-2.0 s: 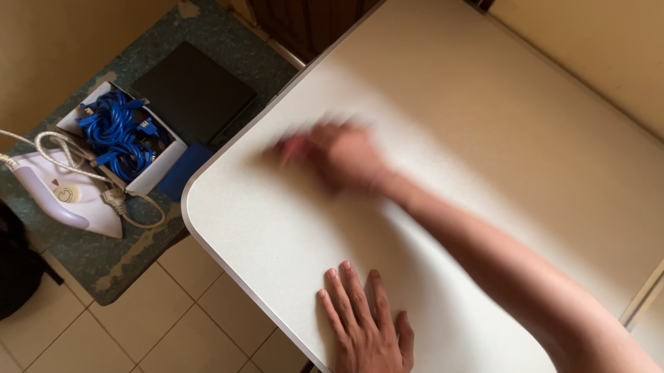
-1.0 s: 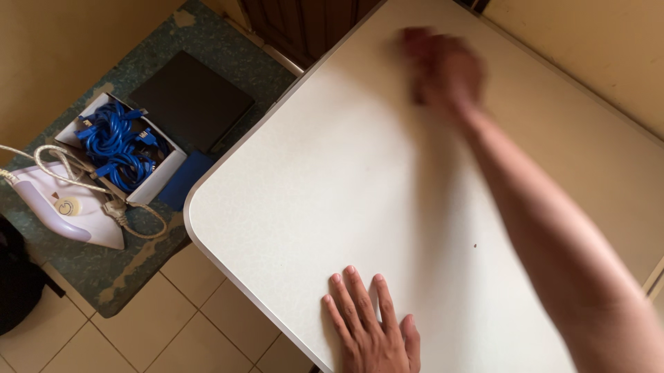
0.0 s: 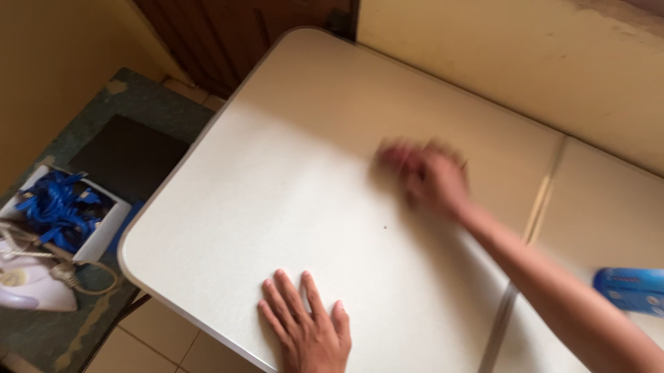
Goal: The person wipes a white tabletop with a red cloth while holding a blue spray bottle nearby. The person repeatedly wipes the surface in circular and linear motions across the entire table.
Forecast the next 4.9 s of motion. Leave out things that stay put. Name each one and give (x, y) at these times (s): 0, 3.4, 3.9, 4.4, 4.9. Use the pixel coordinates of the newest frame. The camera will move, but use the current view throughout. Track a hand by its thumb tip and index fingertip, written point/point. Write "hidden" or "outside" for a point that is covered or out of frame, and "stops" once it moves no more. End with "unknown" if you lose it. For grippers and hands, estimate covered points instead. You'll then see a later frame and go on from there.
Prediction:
red cloth: (403, 160) (255, 196) (338, 57) (187, 250) (309, 66)
right hand: (405, 176)/(393, 162) (274, 202)/(265, 188) (319, 82)/(318, 64) (204, 261)/(180, 232) (316, 74)/(308, 70)

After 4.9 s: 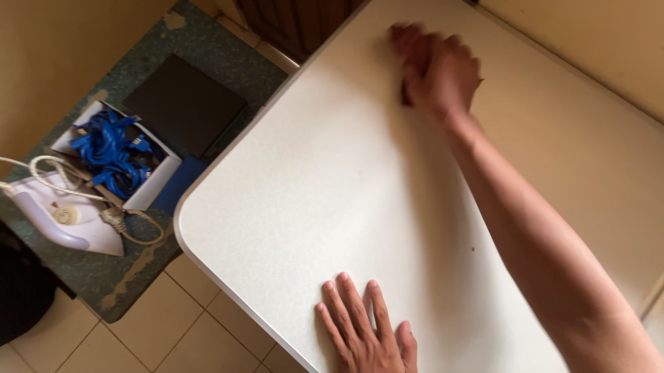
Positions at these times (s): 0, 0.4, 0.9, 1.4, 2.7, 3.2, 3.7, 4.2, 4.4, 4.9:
red cloth: (413, 52) (371, 201) (486, 258) (602, 213) outside (533, 279) outside (582, 248) (592, 257) outside
left hand: (405, 324)/(366, 282) (406, 318)/(368, 278) (400, 320)/(366, 284) (400, 329)/(364, 292) (385, 324)/(353, 287) (388, 327)/(355, 291) outside (580, 283)/(601, 245) (588, 289)/(609, 249) outside
right hand: (418, 62)/(409, 57) (390, 216)/(374, 183) (495, 274)/(482, 239) (605, 225)/(576, 205) outside (532, 307)/(541, 289) outside outside/(630, 367) stops

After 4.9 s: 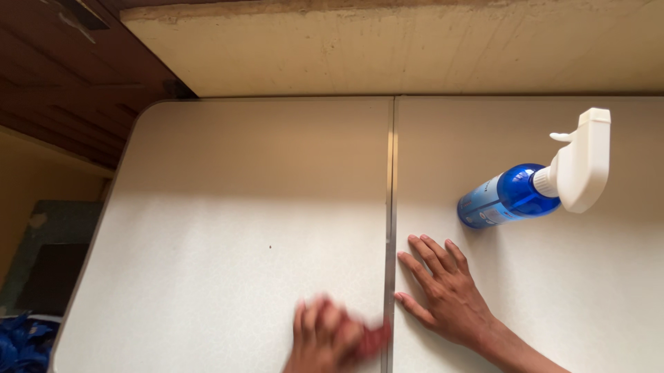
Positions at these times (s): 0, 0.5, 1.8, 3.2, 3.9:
red cloth: (353, 334) (362, 192) (359, 306) (361, 306) (366, 280)
left hand: (373, 343)/(357, 324) (380, 212)/(371, 182) (372, 338)/(367, 297) (381, 329)/(365, 299) (389, 297)/(374, 273)
right hand: (399, 294)/(404, 252) (397, 292)/(403, 252) (419, 275)/(410, 252) stops

